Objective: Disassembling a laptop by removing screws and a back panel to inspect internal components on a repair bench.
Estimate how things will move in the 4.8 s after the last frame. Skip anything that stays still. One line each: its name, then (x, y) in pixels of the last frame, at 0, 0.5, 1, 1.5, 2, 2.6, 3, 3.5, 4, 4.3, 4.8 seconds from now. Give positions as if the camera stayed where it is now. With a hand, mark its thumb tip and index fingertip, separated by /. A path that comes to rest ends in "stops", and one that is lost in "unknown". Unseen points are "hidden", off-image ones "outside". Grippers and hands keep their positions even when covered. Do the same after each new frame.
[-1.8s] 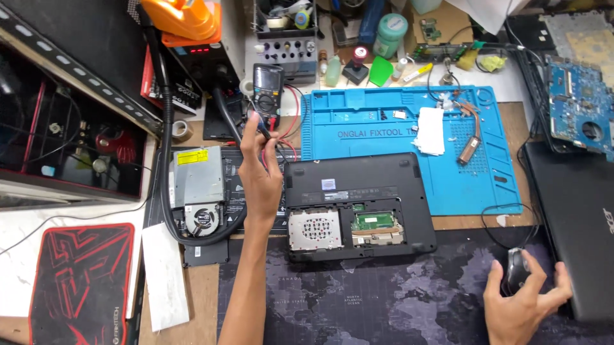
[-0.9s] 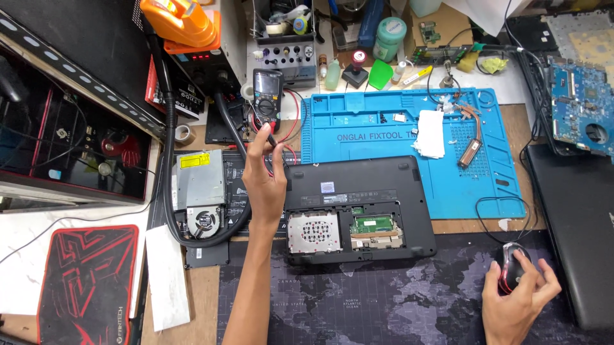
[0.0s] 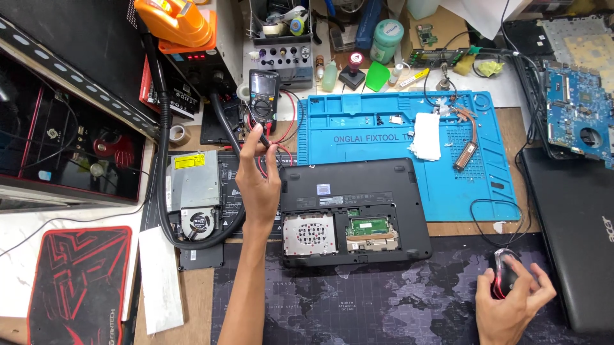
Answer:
black precision screwdriver: (262, 138) (262, 138) (260, 138) (261, 137) (261, 139) (258, 141) (317, 168) (384, 199) (392, 195) stops
black wired computer mouse: (506, 272) (510, 269) (514, 271) (513, 271) (518, 272) (520, 273) stops
left hand: (274, 150)/(258, 131) (273, 150)/(257, 131) (271, 150)/(255, 130) (268, 150)/(258, 128) (274, 149)/(258, 131) (268, 150)/(255, 130) (288, 164)/(288, 140) (372, 216)/(369, 182) (310, 114)/(309, 110) (308, 109)/(309, 103) (306, 109)/(307, 100)
right hand: (493, 272)/(508, 261) (493, 267)/(513, 259) (498, 268)/(515, 260) (498, 270)/(520, 259) (502, 271)/(519, 263) (495, 268)/(512, 260) (383, 224)/(389, 205) (397, 199)/(390, 193) (413, 190)/(408, 189) stops

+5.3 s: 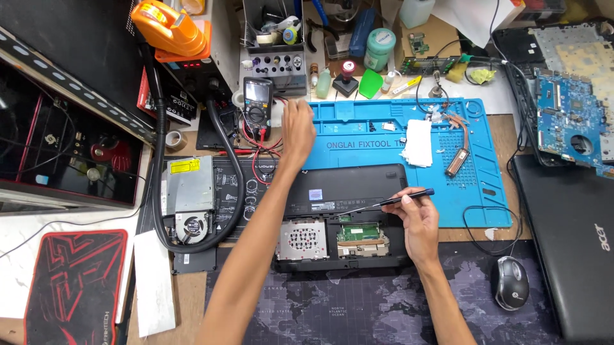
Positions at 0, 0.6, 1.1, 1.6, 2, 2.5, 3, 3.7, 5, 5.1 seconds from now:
black precision screwdriver: (386, 203) (380, 194) (383, 193) (379, 195) (379, 194) (468, 165) (438, 148) (432, 142) (379, 148) (377, 146)
left hand: (308, 116)/(309, 115) (319, 206)/(317, 207) (321, 206)/(323, 204) (322, 207)/(324, 204) (323, 207)/(326, 204) (343, 214)/(332, 185) (358, 230)/(352, 198) stops
right hand: (405, 196)/(401, 196) (404, 191)/(409, 182) (403, 189)/(408, 182) (401, 190)/(405, 183) (401, 190)/(406, 183) (476, 164)/(511, 162) (445, 144)/(464, 131) (427, 141)/(453, 124) (377, 139)/(396, 125) (375, 140)/(394, 127)

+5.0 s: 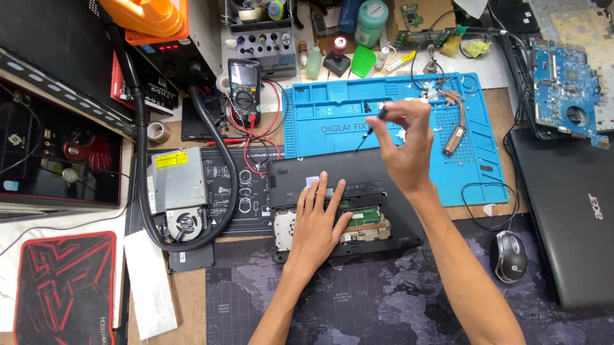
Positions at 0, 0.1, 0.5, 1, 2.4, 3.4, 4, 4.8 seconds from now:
black precision screwdriver: (374, 127) (373, 125) (368, 127) (366, 126) (384, 124) (385, 155) stops
left hand: (353, 213)/(345, 181) (353, 213)/(344, 180) (352, 213)/(344, 181) (351, 213)/(343, 181) (352, 214)/(345, 182) (296, 94)/(294, 86) (291, 100)/(289, 86) (298, 130)/(294, 134)
right hand: (372, 117)/(392, 101) (370, 118)/(390, 103) (374, 115)/(383, 102) (373, 113)/(383, 100) (385, 117)/(407, 93) (394, 140)/(412, 116) (394, 140)/(412, 116) (401, 139)/(421, 120)

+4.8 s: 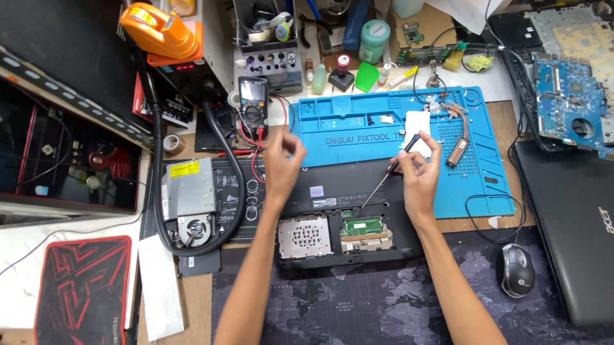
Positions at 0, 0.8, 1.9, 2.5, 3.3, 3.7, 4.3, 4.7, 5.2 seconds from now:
black precision screwdriver: (392, 169) (378, 186) (376, 192) (376, 192) (418, 197) (416, 203) (419, 202) (437, 199) (455, 204)
left hand: (303, 144)/(300, 147) (319, 215)/(323, 214) (325, 219)/(330, 219) (321, 216)/(328, 216) (287, 226)/(273, 206) (289, 227)/(272, 205) (261, 228)/(261, 215) (264, 220)/(264, 221) (261, 215)/(271, 207)
right hand: (403, 153)/(423, 134) (404, 177)/(430, 168) (397, 183)/(423, 173) (395, 184)/(421, 173) (441, 191)/(464, 181) (442, 197)/(461, 190) (444, 199)/(462, 194) (462, 196)/(491, 190) (455, 201)/(488, 192)

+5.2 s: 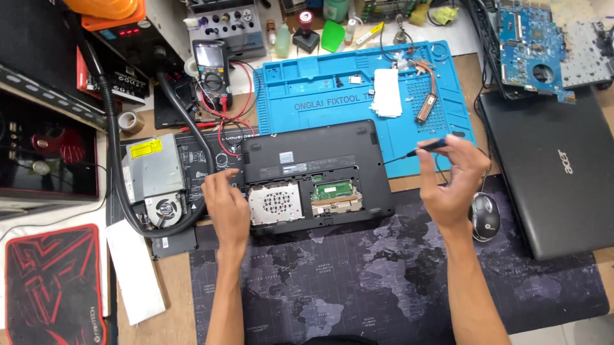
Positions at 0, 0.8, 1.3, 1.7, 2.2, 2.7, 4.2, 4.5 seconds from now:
black precision screwdriver: (418, 151) (406, 150) hidden hidden hidden hidden hidden hidden
black wired computer mouse: (485, 217) (485, 217) (481, 217) (478, 216) (475, 217) (475, 217) (469, 220) (470, 219)
left hand: (230, 185)/(239, 177) (417, 154)/(413, 147) (386, 164)/(422, 131) (389, 159)/(417, 139) (380, 156)/(410, 128) (386, 154)/(416, 130) (390, 165)/(393, 138) (279, 162)/(261, 131)
right hand: (419, 149)/(449, 135) (413, 162)/(431, 140) (469, 217)/(487, 201) (462, 218)/(474, 202) (460, 219)/(473, 203) (460, 217)/(476, 202) (455, 222)/(465, 203) (455, 222)/(465, 204)

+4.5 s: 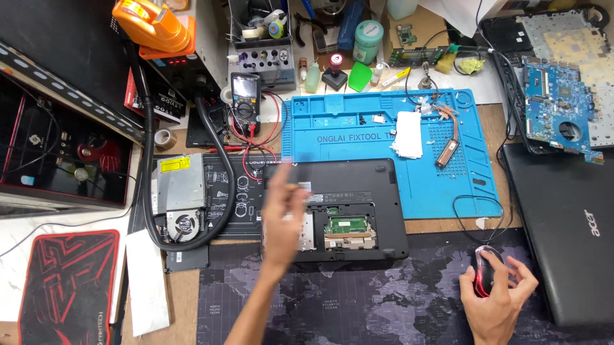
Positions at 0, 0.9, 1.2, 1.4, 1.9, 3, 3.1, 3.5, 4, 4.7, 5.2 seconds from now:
black precision screwdriver: hidden (249, 232) (245, 233) (240, 231) (242, 230) (240, 231) (239, 231) (240, 232) (240, 232) (248, 189) (287, 165)
left hand: (301, 193)/(287, 161) (239, 218)/(245, 212) (233, 219)/(240, 217) (228, 219)/(235, 218) (232, 219)/(238, 218) (229, 220)/(236, 219) (229, 220)/(236, 219) (228, 220)/(236, 219) (228, 220)/(235, 219) (245, 190)/(253, 181) (293, 165)/(299, 157)

